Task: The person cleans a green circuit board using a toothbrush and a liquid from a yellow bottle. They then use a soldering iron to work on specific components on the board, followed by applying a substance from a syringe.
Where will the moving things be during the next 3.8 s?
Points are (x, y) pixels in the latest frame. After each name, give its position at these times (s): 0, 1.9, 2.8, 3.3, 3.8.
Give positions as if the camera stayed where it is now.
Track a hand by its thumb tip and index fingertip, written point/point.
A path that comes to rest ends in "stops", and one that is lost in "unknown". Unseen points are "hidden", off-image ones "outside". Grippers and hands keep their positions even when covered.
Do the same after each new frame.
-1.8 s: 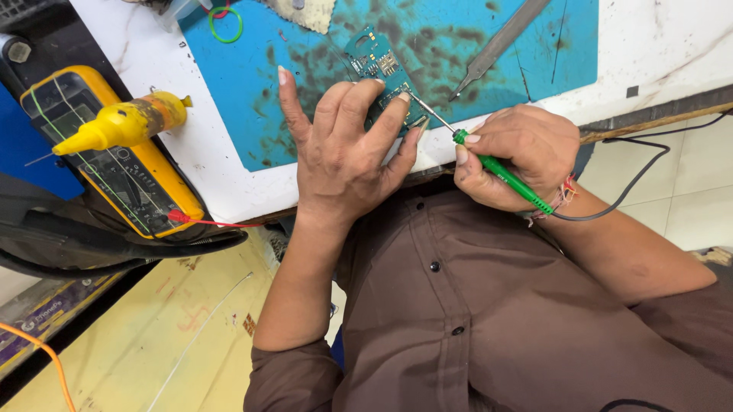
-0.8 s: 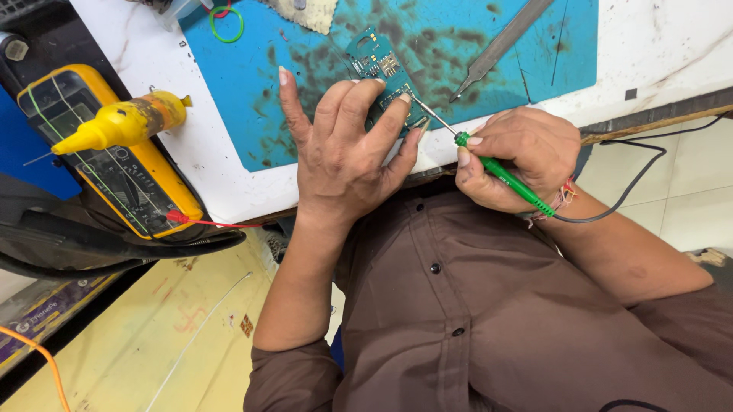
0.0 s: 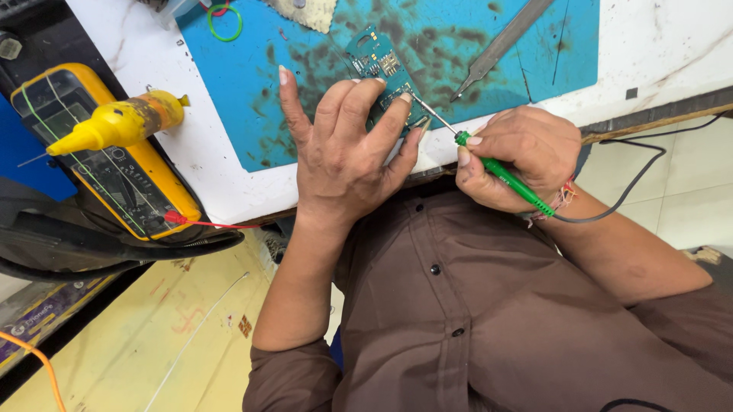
green circuit board: (388, 77) hidden (376, 100) (379, 112) (383, 111)
green-handled soldering iron: (487, 160) (485, 160) (502, 144) (488, 144) (481, 148)
right hand: (459, 146)/(478, 141) (457, 146)/(476, 141) (481, 139)/(504, 123) (463, 135)/(481, 128) (456, 138)/(477, 133)

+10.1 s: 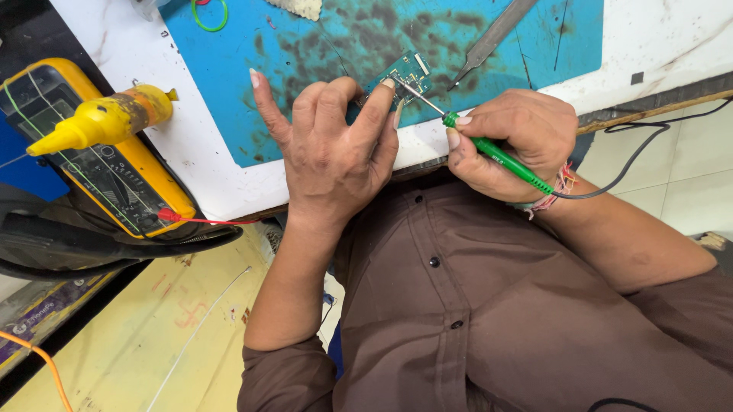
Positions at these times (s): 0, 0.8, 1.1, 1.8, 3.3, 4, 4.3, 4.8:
green circuit board: hidden hidden hidden (378, 98) (394, 89) (389, 86) stops
green-handled soldering iron: (476, 141) (476, 141) (477, 142) (478, 141) (490, 128) (468, 140) stops
right hand: (451, 132)/(472, 125) (451, 132)/(470, 126) (450, 132)/(471, 126) (452, 132)/(470, 125) (468, 121)/(483, 109) (441, 126)/(460, 120) stops

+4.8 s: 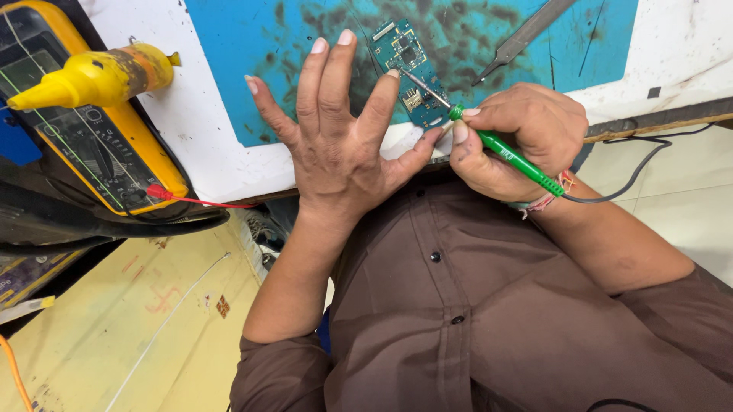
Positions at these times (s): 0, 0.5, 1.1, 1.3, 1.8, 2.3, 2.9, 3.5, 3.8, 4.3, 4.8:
green circuit board: (410, 74) (410, 74) (409, 74) (409, 75) (409, 73) (410, 73) (409, 74) (410, 74) (410, 73) (424, 71) (413, 44)
green-handled soldering iron: (482, 135) (482, 135) (481, 133) (481, 134) (481, 135) (482, 135) (482, 135) (482, 134) (483, 133) (564, 84) (502, 111)
right hand: (457, 122)/(479, 116) (455, 122)/(476, 116) (455, 121)/(475, 116) (455, 122)/(475, 116) (455, 120)/(476, 115) (457, 122)/(477, 117) (456, 122)/(475, 118) (457, 120)/(476, 117) (462, 117)/(480, 112) (550, 94)/(574, 66) (484, 103)/(508, 88)

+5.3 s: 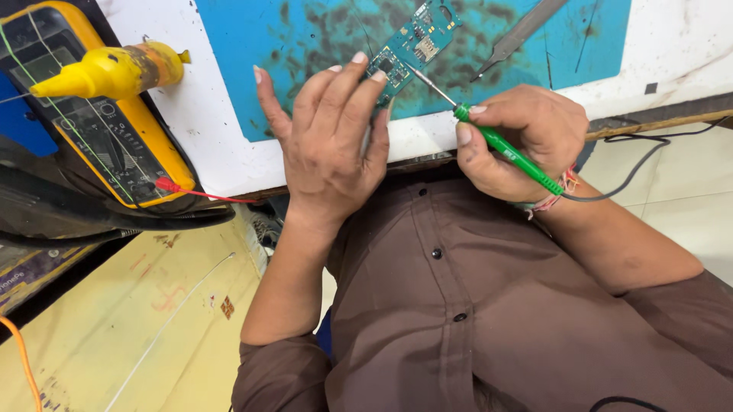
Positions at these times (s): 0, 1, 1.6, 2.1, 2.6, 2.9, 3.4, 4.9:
left hand: (383, 109)/(381, 73) (369, 116)/(393, 90) stops

